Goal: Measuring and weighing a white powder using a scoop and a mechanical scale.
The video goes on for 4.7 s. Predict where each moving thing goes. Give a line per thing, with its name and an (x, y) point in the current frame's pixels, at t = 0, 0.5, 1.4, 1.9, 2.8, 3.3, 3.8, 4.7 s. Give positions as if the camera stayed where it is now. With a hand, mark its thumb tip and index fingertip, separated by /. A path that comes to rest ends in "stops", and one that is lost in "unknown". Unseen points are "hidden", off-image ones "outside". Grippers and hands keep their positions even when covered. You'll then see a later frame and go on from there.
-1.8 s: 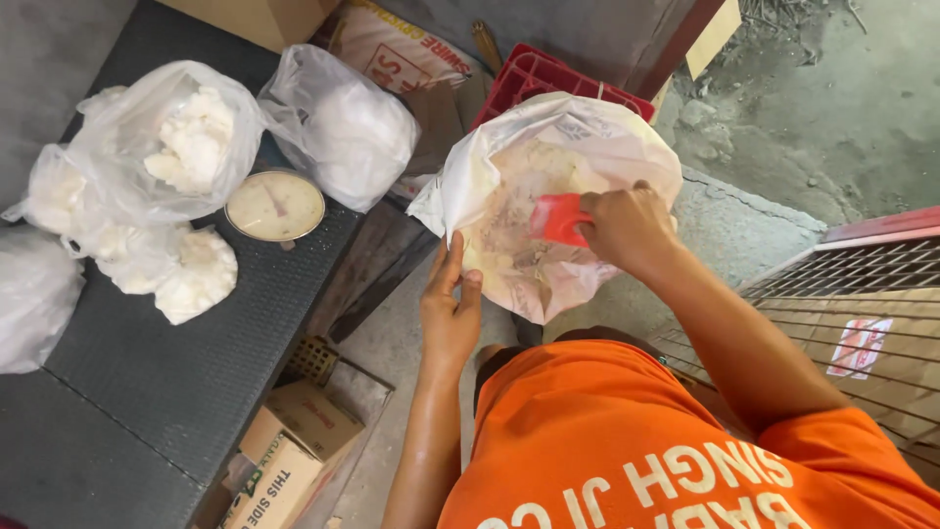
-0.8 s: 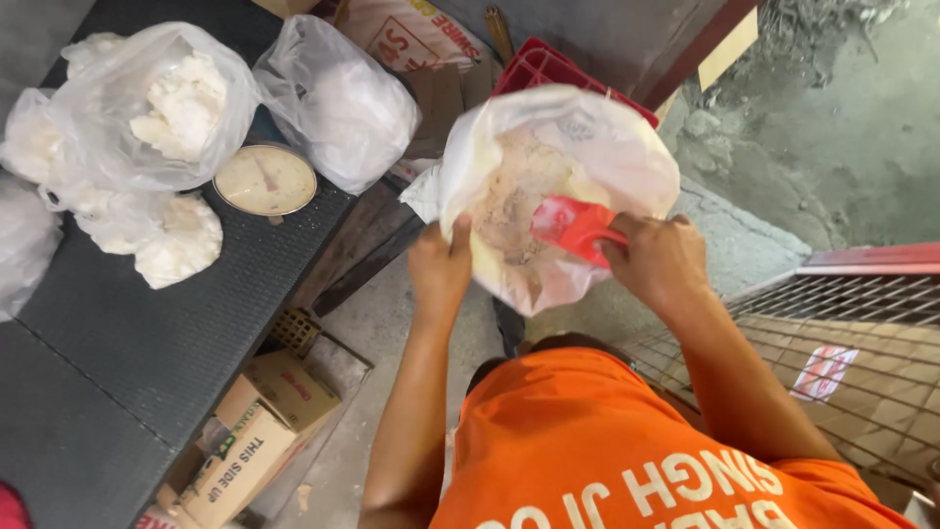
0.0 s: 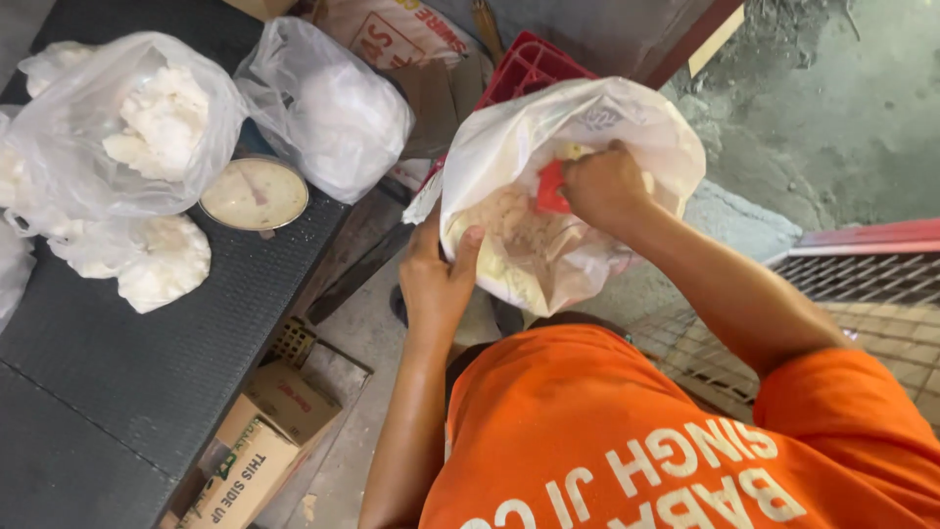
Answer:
red plastic scoop: (555, 187) (547, 193) (572, 195) (549, 190) (638, 176) (526, 140) (281, 104) (159, 100)
large white powder sack: (566, 194) (551, 194) (551, 187) (544, 183) (538, 169) (511, 182) stops
left hand: (480, 230)/(445, 196) (476, 244)/(475, 195) (476, 242)/(442, 173) (479, 243)/(441, 173) (479, 223)/(431, 153) (357, 218)/(287, 158) (288, 227)/(214, 175) (274, 206)/(217, 158)
right hand: (564, 197)/(579, 189) (556, 203)/(565, 190) (584, 206)/(601, 192) (564, 206)/(577, 190) (693, 204)/(706, 200) (584, 158)/(598, 155) (321, 106)/(336, 92) (193, 122)/(199, 93)

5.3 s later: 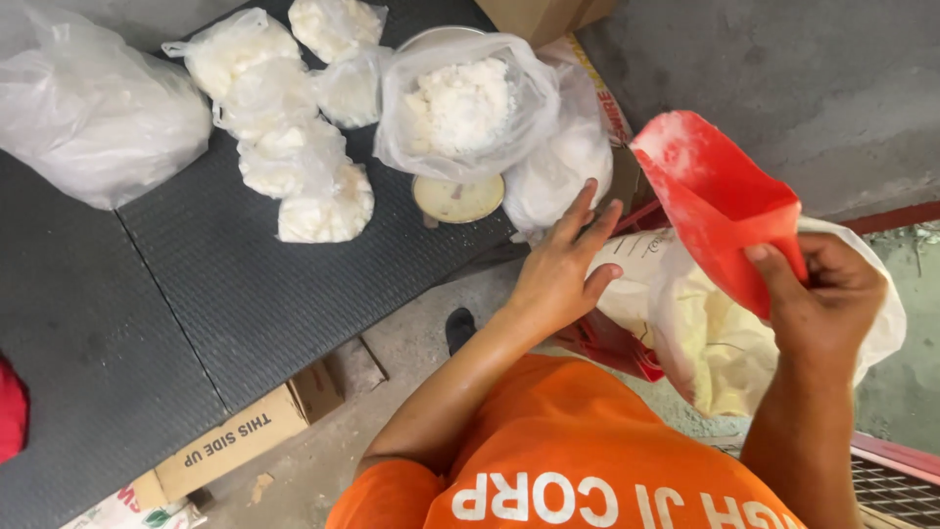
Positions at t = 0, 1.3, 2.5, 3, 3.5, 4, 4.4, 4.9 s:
red plastic scoop: (723, 206) (734, 298) (739, 364) (730, 372) (731, 382) (754, 335) (729, 324) (680, 329)
large white powder sack: (742, 316) (804, 348) (829, 354) (829, 354) (829, 354) (822, 347) (808, 345) (824, 350)
left hand: (618, 274)/(617, 205) (721, 380)/(713, 322) (705, 167)/(708, 135) (596, 254)/(599, 211) (589, 157)/(617, 120) (605, 313)/(626, 278) (687, 325)/(662, 291) (715, 348)/(678, 291)
right hand: (757, 249)/(767, 248) (744, 320)/(742, 318) (759, 385)/(771, 376) (746, 393)/(755, 381) (742, 407)/(752, 396) (780, 354)/(791, 345) (743, 337)/(757, 332) (678, 332)/(686, 320)

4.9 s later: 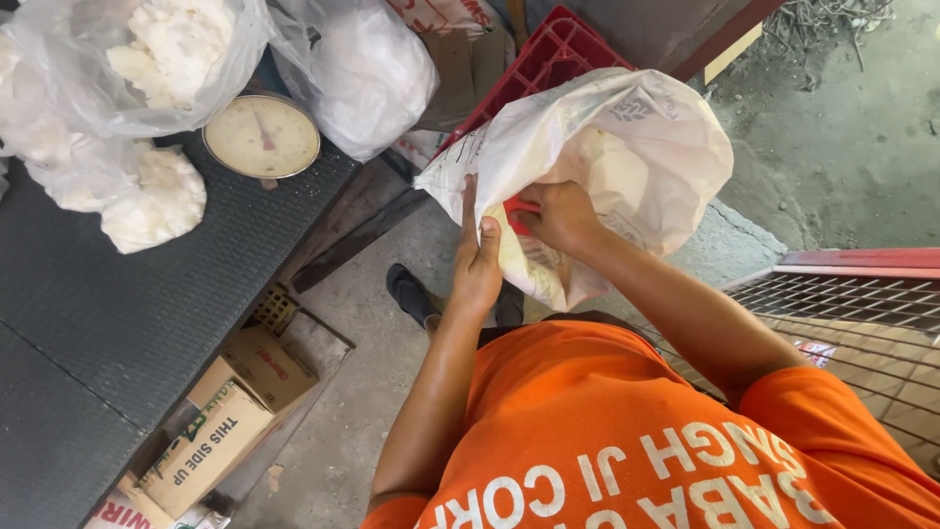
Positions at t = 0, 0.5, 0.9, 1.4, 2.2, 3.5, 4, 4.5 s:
red plastic scoop: (519, 215) (591, 205) (618, 233) (572, 166) (224, 90) (379, 95) (575, 178) (656, 194)
large white powder sack: (590, 184) (583, 188) (585, 212) (579, 209) (579, 209) (579, 209) (579, 209) (591, 213)
left hand: (487, 221)/(469, 176) (479, 217)/(462, 175) (489, 217)/(462, 190) (433, 216)/(414, 181) (289, 183)/(269, 152) (368, 210)/(374, 171) (509, 264)/(494, 210) (542, 281)/(497, 228)
right hand: (516, 217)/(522, 203) (622, 226)/(638, 212) (668, 251)/(670, 240) (628, 183)/(632, 172) (236, 93)/(233, 56) (427, 111)/(433, 110) (627, 198)/(626, 200) (711, 206)/(702, 216)

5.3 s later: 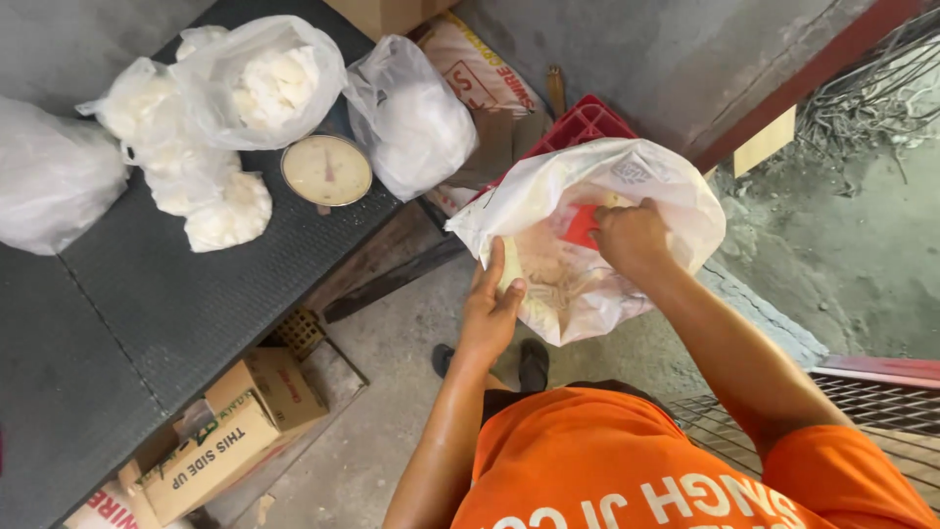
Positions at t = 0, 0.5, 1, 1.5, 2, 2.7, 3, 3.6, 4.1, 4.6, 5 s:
red plastic scoop: (583, 225) (560, 220) (545, 221) (574, 233) (582, 236) (573, 237) (570, 239) (568, 239) (566, 238) (586, 245) (640, 242)
large white powder sack: (595, 235) (589, 229) (585, 229) (588, 229) (590, 227) (585, 227) (583, 228) (585, 229) (583, 228) (586, 237) (568, 237)
left hand: (521, 281)/(496, 238) (518, 273)/(494, 228) (519, 269)/(495, 226) (516, 269)/(495, 226) (516, 270)/(495, 226) (516, 271)/(496, 227) (520, 272)/(497, 227) (523, 271)/(499, 226) (524, 272)/(501, 227) (523, 276)/(500, 234) (512, 262)/(481, 222)
right hand: (592, 233)/(607, 224) (572, 230)/(581, 219) (558, 231)/(564, 220) (600, 244)/(615, 235) (592, 243)/(605, 232) (584, 242)/(596, 233) (581, 246)/(592, 235) (578, 248)/(590, 238) (577, 249)/(588, 240) (616, 253)/(627, 243) (692, 250)/(693, 241)

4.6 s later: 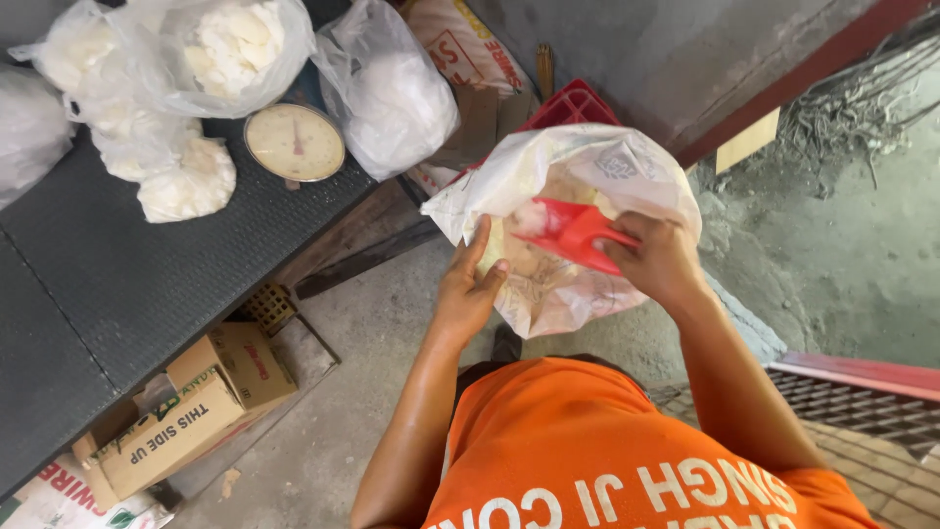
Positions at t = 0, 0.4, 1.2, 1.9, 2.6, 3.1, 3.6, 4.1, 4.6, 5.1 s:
red plastic scoop: (573, 234) (626, 232) (578, 159) (253, 68) (193, 50) (244, 47) (386, 103) (531, 186) (612, 247) (545, 254)
large white powder sack: (573, 225) (553, 223) (572, 225) stops
left hand: (505, 264)/(484, 218) (495, 249)/(463, 204) (395, 215)/(380, 177) (298, 168)/(280, 134) (286, 161)/(277, 128) (289, 163)/(264, 117) (375, 205)/(355, 144) (487, 277)/(474, 213) (527, 310)/(501, 254) (522, 318)/(497, 259)
right hand: (602, 244)/(614, 233) (677, 242)/(679, 233) (630, 168)/(635, 164) (269, 69)/(281, 38) (210, 58)/(210, 29) (278, 55)/(289, 38) (423, 127)/(432, 123) (568, 215)/(577, 208) (644, 276)/(655, 271) (559, 266)/(555, 247)

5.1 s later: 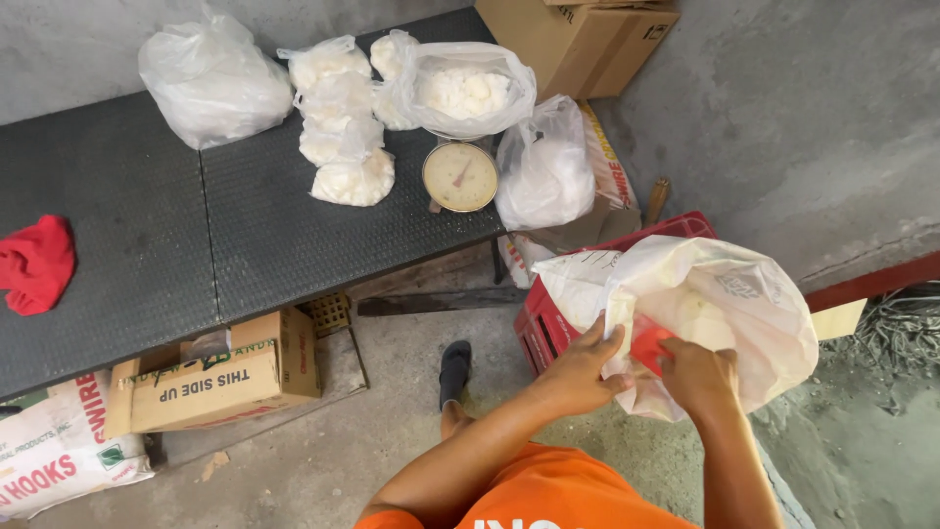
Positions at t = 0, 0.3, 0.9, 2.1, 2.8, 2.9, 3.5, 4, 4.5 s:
red plastic scoop: (651, 344) (650, 338) (653, 325) (651, 325) (674, 321) (686, 324) (733, 366) (675, 275) (580, 180)
large white powder sack: (693, 323) (698, 324) (692, 314) (689, 330) (708, 323) (704, 322) (695, 324) (674, 315) (674, 315)
left hand: (629, 384)/(620, 325) (616, 370)/(611, 326) (614, 363)/(613, 324) (605, 359)/(608, 316) (611, 354)/(613, 312) (608, 353)/(611, 312) (602, 341)/(601, 297) (575, 300)/(577, 268) (493, 227)/(484, 191)
right hand: (663, 359)/(661, 342) (658, 346)/(662, 337) (665, 325)/(672, 320) (655, 336)/(658, 333) (691, 335)/(701, 327) (709, 345)/(719, 334) (777, 402)/(791, 393) (722, 305)/(733, 292) (623, 194)/(629, 174)

